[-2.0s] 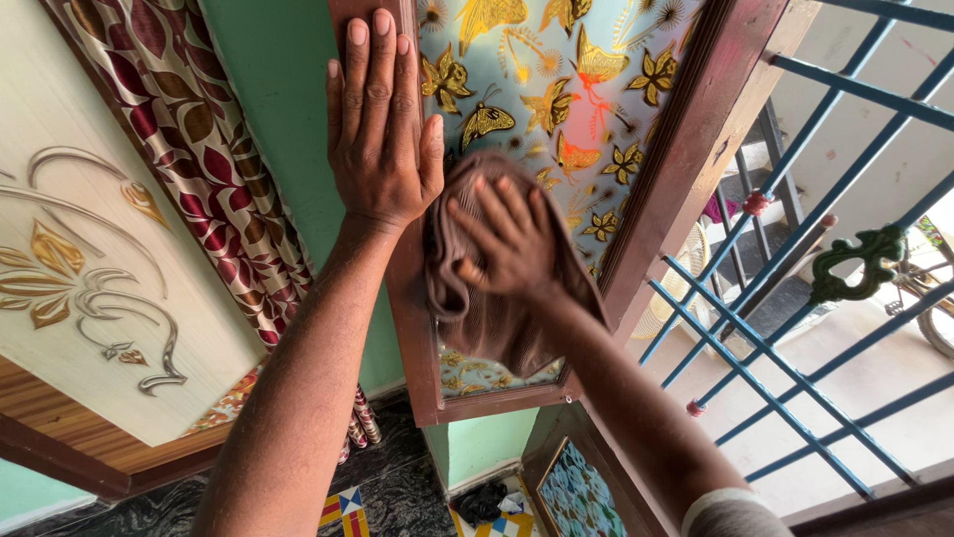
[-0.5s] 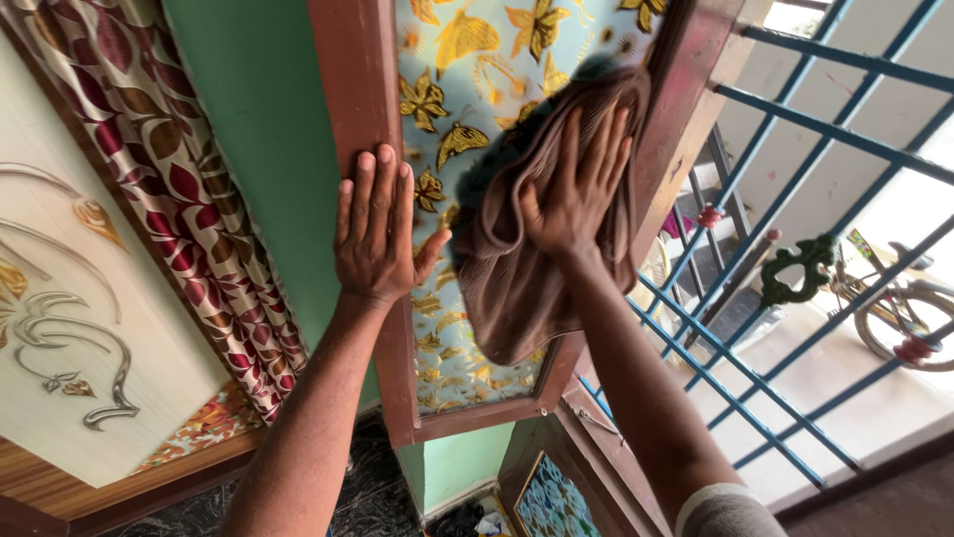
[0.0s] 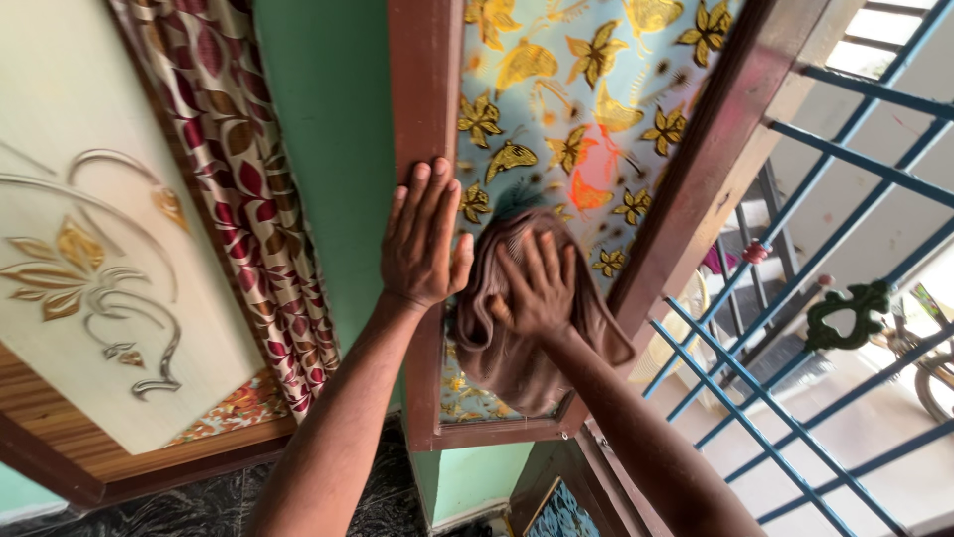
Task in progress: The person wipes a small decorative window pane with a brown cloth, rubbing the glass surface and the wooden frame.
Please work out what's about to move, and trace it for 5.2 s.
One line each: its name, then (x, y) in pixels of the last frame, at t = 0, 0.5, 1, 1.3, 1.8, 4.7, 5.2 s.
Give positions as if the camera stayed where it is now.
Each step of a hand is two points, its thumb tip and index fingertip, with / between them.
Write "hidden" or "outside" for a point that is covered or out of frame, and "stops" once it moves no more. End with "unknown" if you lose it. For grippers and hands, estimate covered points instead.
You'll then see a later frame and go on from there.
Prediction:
brown cloth: (529, 310) (485, 250) (487, 116) (484, 162) (520, 71) outside outside
left hand: (463, 232)/(450, 180) (425, 230)/(388, 180) (401, 226)/(363, 176) (398, 213)/(357, 161) (411, 165)/(373, 103) outside outside
right hand: (490, 293)/(501, 244) (421, 236)/(406, 183) (397, 67)/outside (413, 141)/(386, 56) (435, 46)/outside outside unknown

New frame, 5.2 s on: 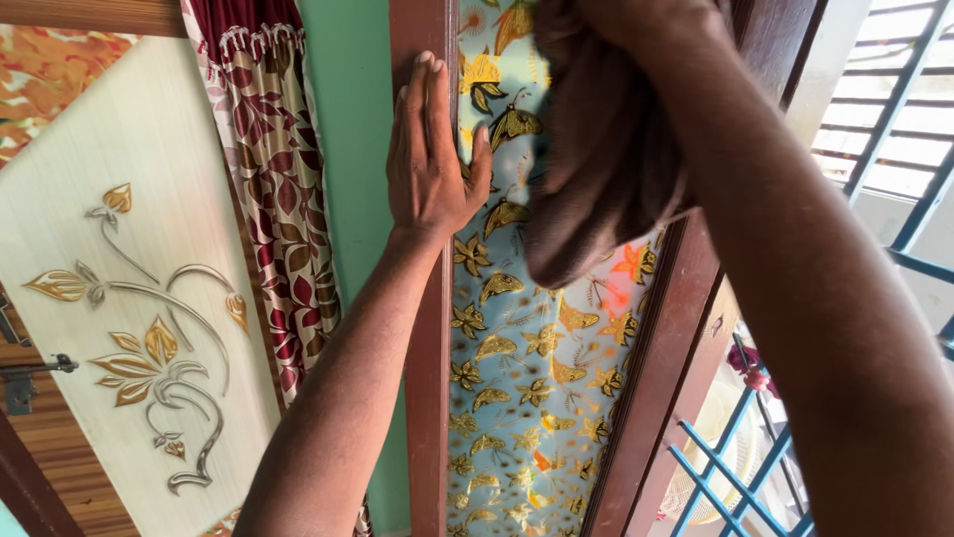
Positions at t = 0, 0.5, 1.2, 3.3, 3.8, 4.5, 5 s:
brown cloth: (590, 160) (650, 163) (601, 217) hidden (705, 231) (658, 304) (639, 305)
left hand: (477, 127)/(435, 69) (484, 133)/(448, 71) (492, 134)/(457, 75) (495, 140)/(461, 76) (511, 161)/(475, 89) (511, 164)/(478, 96) (513, 162)/(478, 101)

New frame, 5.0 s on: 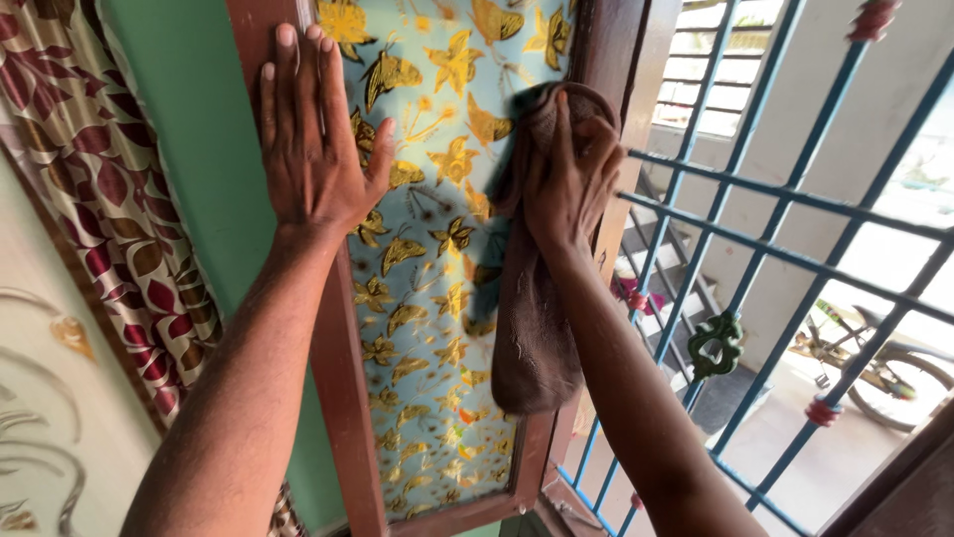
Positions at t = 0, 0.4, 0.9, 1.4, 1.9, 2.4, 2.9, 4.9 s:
brown cloth: (546, 246) (549, 283) (549, 156) (528, 233) (538, 130) (487, 137) (475, 114) hidden
left hand: (386, 115)/(325, 44) (380, 113)/(317, 45) (388, 123)/(324, 47) (394, 155)/(334, 69) (401, 159)/(332, 73) (398, 169)/(325, 78) (397, 168)/(317, 77) (380, 167)/(306, 81)
right hand: (537, 144)/(563, 97) (531, 199)/(552, 154) (520, 42)/outside (466, 192)/(489, 119) (463, 8)/outside (390, 84)/outside (350, 20)/outside unknown

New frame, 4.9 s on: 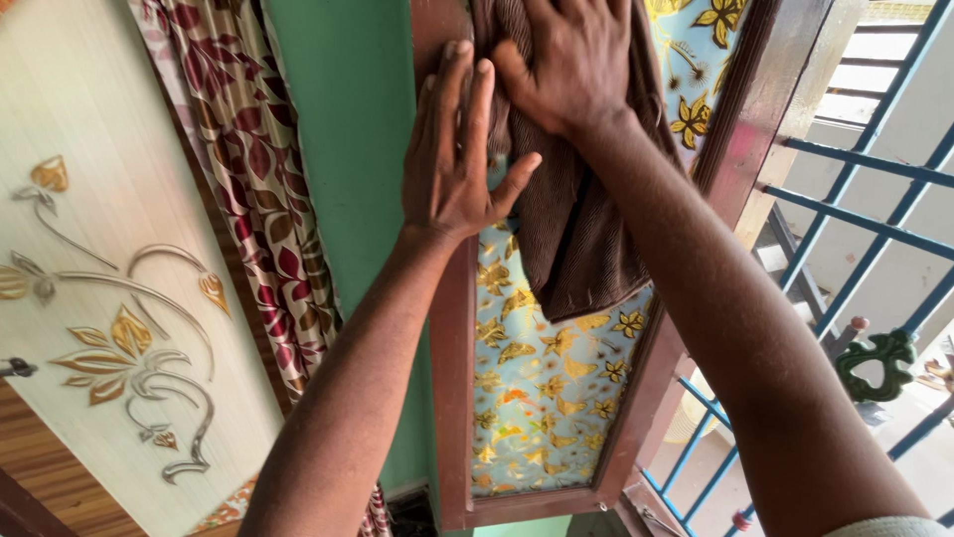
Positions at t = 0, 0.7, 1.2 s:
brown cloth: hidden (594, 259) (595, 153)
left hand: (535, 155)/(483, 64) (503, 124)/(479, 57) (517, 130)/(491, 57)

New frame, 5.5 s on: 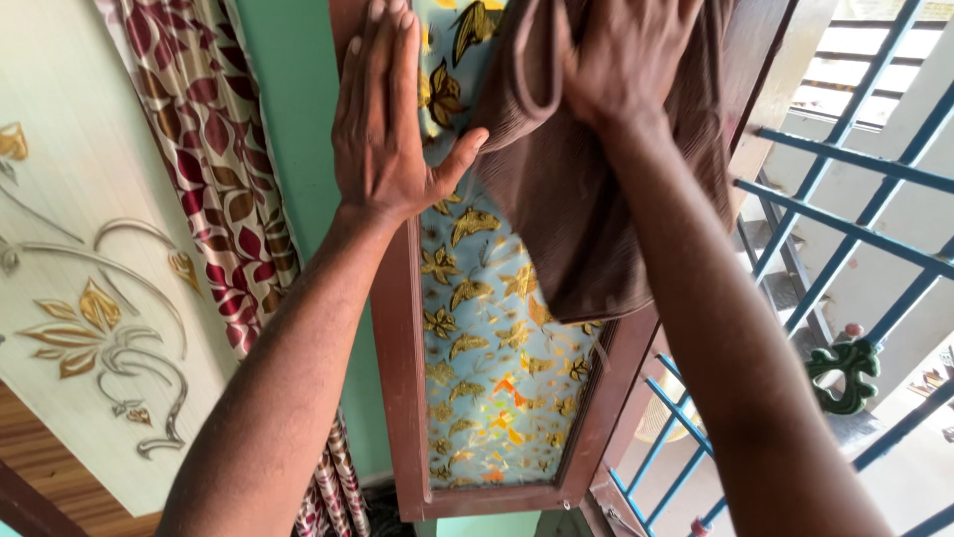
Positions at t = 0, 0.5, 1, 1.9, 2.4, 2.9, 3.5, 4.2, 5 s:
brown cloth: (604, 142) (571, 195) (552, 198) (517, 203) (506, 206) (496, 208) (518, 285) (577, 216) (567, 331)
left hand: (478, 131)/(404, 24) (478, 132)/(410, 32) (475, 138)/(413, 35) (585, 139)/(544, 62) unknown
right hand: (552, 12)/outside (526, 131)/(590, 42) unknown

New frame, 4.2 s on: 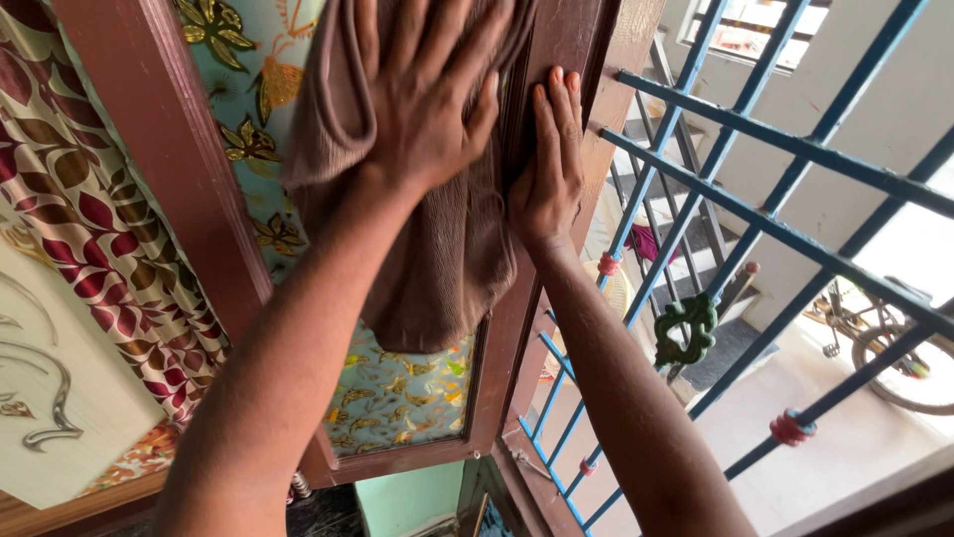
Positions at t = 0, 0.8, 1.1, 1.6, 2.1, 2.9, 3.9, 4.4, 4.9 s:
brown cloth: (417, 157) (426, 280) (406, 210) (403, 265) (384, 257) (312, 188) (407, 209) (412, 227) (421, 216)
left hand: (493, 77)/outside (491, 241)/(487, 187) (488, 173)/(488, 97) (476, 229)/(466, 163) (459, 230)/(457, 161) (395, 138)/(365, 60) (448, 151)/(432, 91) (292, 174)/(280, 127) (203, 202)/(139, 149)
right hand: (545, 135)/(542, 86) (532, 140)/(540, 94) (525, 147)/(543, 101) (535, 150)/(536, 99) (532, 147)/(537, 99) (534, 155)/(537, 101) (526, 155)/(523, 111) (347, 188)/(384, 114) (375, 176)/(373, 110)

